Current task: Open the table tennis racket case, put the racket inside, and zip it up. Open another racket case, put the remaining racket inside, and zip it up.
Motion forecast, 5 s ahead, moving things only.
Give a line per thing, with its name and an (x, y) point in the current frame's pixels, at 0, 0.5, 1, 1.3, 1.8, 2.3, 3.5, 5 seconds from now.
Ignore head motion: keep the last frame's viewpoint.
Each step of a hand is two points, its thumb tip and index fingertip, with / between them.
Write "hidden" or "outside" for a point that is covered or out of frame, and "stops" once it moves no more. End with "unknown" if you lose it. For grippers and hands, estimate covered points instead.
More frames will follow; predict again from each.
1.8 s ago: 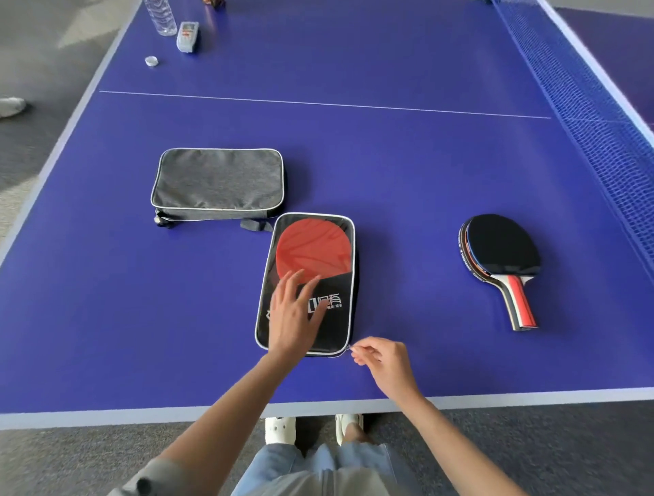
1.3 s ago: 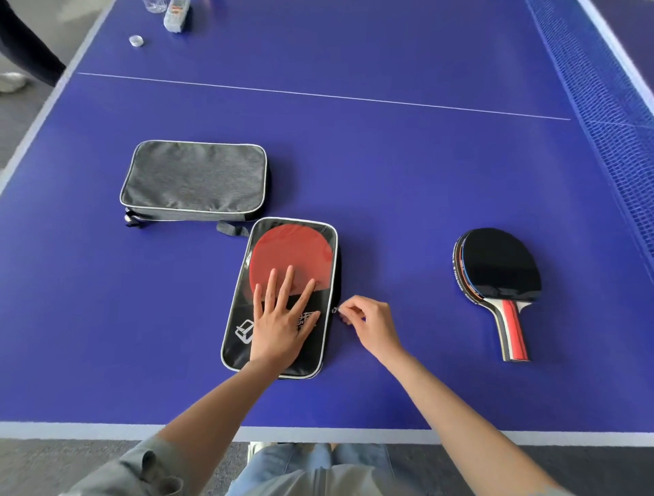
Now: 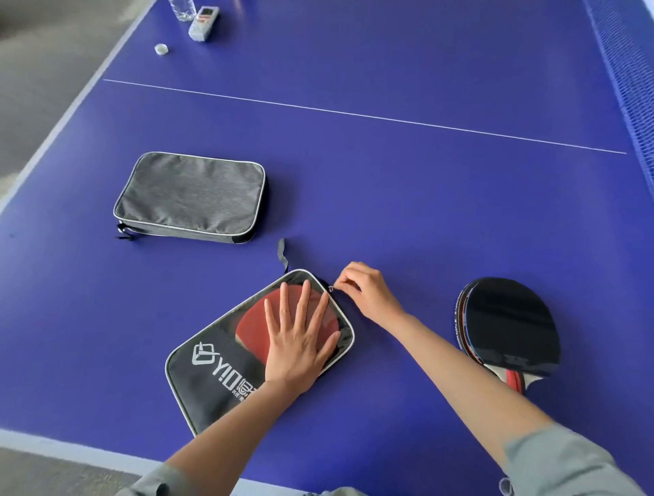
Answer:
black clear-window racket case with red racket: (260, 350) (261, 352) (223, 348) (163, 328) (148, 323) stops
grey fabric racket case: (191, 195) (191, 195) (191, 195) (191, 195) (191, 195) (193, 194) (351, 323) (364, 366)
left hand: (334, 331)/(321, 293) (331, 329)/(323, 291) (229, 338)/(237, 307) (174, 322)/(185, 295) (157, 307)/(170, 288) (152, 196)/(145, 176) (293, 323)/(286, 299) (255, 336)/(265, 337)
right hand: (340, 283)/(344, 290) (312, 265)/(310, 263) (276, 332)/(287, 298) (210, 325)/(231, 292) (205, 309)/(223, 282) (227, 206)/(244, 185) (398, 338)/(426, 317) (321, 384)/(327, 352)

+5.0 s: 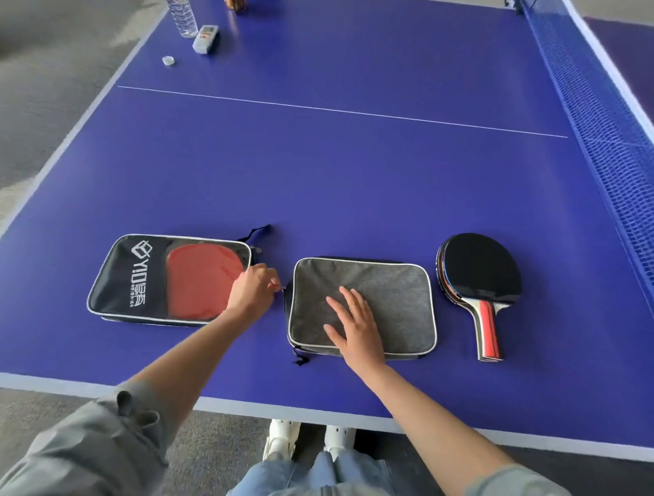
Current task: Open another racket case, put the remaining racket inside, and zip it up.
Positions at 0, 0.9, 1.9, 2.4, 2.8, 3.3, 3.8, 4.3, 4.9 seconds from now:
grey fabric racket case: (362, 308) (360, 304) (347, 306) (348, 321) (347, 319) (342, 297) stops
left hand: (268, 285)/(277, 287) (282, 283)/(272, 269) (280, 283)/(276, 283) (336, 280)/(330, 253) (336, 280)/(328, 252) (376, 297)/(369, 265) stops
right hand: (327, 322)/(330, 298) (285, 274)/(291, 275) (332, 247)/(338, 249) (356, 262)/(354, 268) (408, 287)/(409, 293) (406, 302)/(408, 303) (416, 339)/(414, 334) (371, 375)/(373, 375) (375, 361)/(377, 366)

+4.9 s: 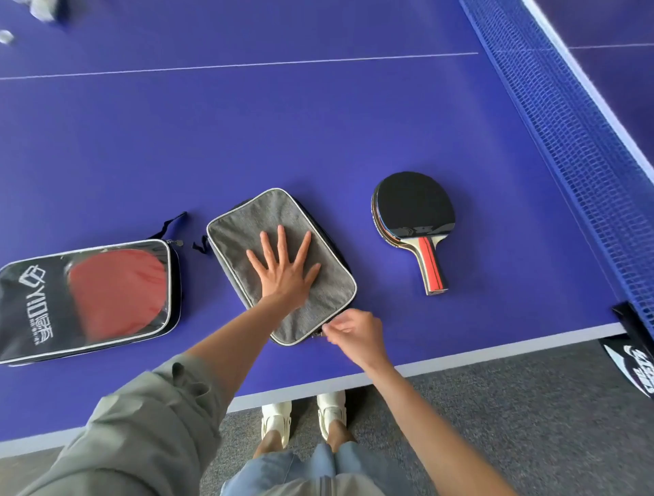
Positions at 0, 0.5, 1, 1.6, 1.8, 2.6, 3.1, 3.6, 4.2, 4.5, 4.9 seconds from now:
grey fabric racket case: (281, 266) (281, 267) (269, 277) (263, 269) (248, 269) (270, 270) stops
stacked black table tennis rackets with red-striped handles: (415, 222) (415, 222) (415, 222) (415, 222) (415, 222) (415, 222) (415, 222) (416, 221) (412, 223) (396, 214) (324, 243)
left hand: (317, 261)/(307, 232) (295, 273)/(272, 247) (313, 250)/(263, 239) (214, 271)/(203, 285) (163, 280)/(166, 286) (268, 280)/(257, 255) (281, 280)/(271, 253) (398, 209)/(378, 193) (395, 218)/(364, 204) (377, 211)/(343, 195) (300, 233)/(275, 211)
right hand: (328, 326)/(331, 329) (328, 262)/(333, 254) (323, 273)/(308, 263) (315, 298)/(307, 270) (330, 295)/(324, 268) (319, 278)/(322, 245) (302, 269)/(306, 241) (437, 203)/(455, 187) (433, 203)/(441, 185) (420, 191)/(429, 168) (345, 228)/(357, 210)

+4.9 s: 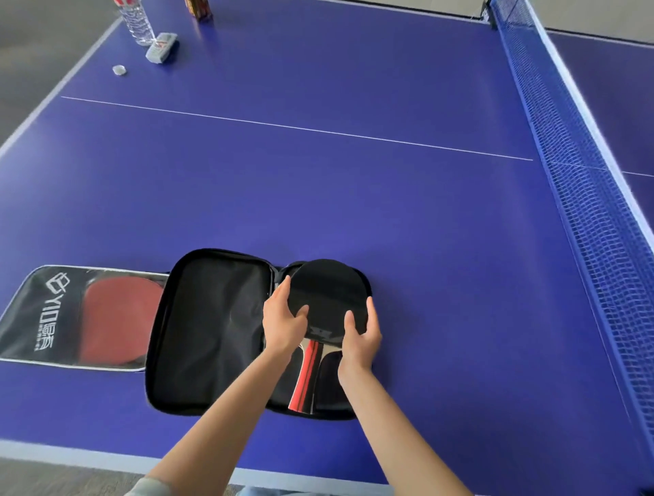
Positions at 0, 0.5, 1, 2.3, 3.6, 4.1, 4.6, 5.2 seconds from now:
grey fabric racket case: (263, 335) (263, 335) (263, 335) (262, 330) (323, 334) (323, 332) (340, 322) (353, 320)
left hand: (303, 306)/(286, 277) (301, 305)/(284, 277) (289, 306)/(280, 280) (195, 257)/(199, 261) (358, 310)/(347, 279) (300, 352)/(275, 346) (303, 332)/(282, 319) (281, 281)/(286, 278)
right hand: (349, 312)/(367, 295) (346, 307)/(366, 291) (350, 296)/(361, 280) (293, 313)/(303, 279) (364, 305)/(376, 289) (307, 328)/(289, 304) (326, 308)/(323, 282) (332, 305)/(354, 279)

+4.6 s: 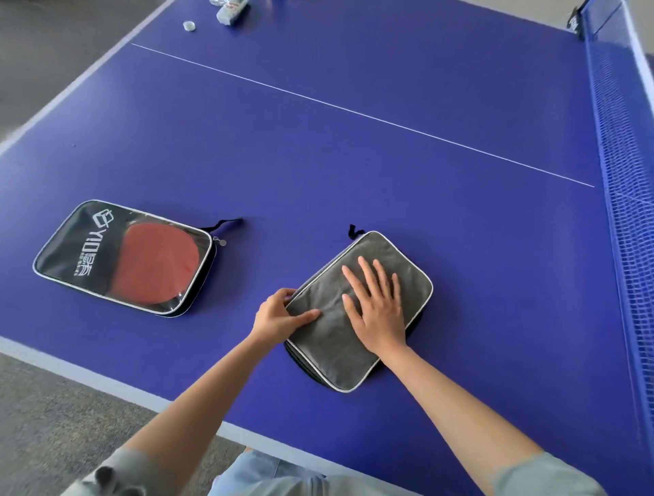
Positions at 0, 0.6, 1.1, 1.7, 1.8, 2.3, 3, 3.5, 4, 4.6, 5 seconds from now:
grey fabric racket case: (359, 311) (371, 311) stops
left hand: (320, 312)/(302, 296) (308, 258)/(313, 256) (304, 265)/(314, 260) (308, 258)/(309, 257) (308, 257)/(309, 258) (288, 286)/(287, 291) (288, 289)/(290, 296) (312, 342)/(314, 325) (299, 308)/(302, 302) (303, 303)/(302, 295) (307, 302)/(310, 283)
right hand: (348, 294)/(349, 267) (354, 292)/(381, 272) (322, 303)/(326, 270) (322, 304)/(326, 271) (323, 304)/(327, 271) (324, 300)/(327, 269) (317, 302)/(321, 270) (314, 338)/(306, 293) (313, 338)/(305, 302) stops

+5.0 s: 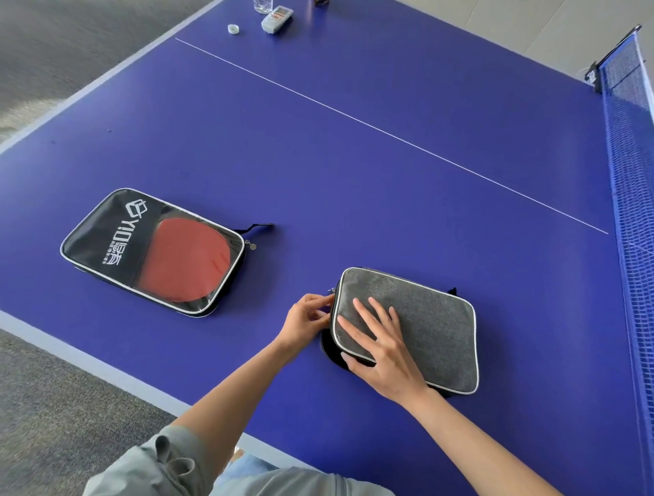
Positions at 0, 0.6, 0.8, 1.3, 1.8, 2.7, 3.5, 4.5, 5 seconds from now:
grey fabric racket case: (404, 330) (403, 330) (404, 330) (404, 338) (401, 334) (404, 337) (409, 333) (381, 338) (381, 337)
left hand: (335, 316)/(339, 298) (337, 314)/(337, 312) (322, 298)/(323, 291) (332, 288)/(337, 285) (327, 293)/(326, 298) (327, 338)/(323, 343) (328, 320)/(331, 324) (327, 302)/(329, 303) (318, 347)/(319, 349)
right hand: (343, 350)/(340, 315) (342, 348)/(341, 313) (350, 338)/(349, 306) (348, 341)/(352, 304) (352, 325)/(357, 293) (351, 324)/(357, 292) (359, 315)/(371, 281) (362, 309)/(371, 275) (361, 307)/(371, 274)

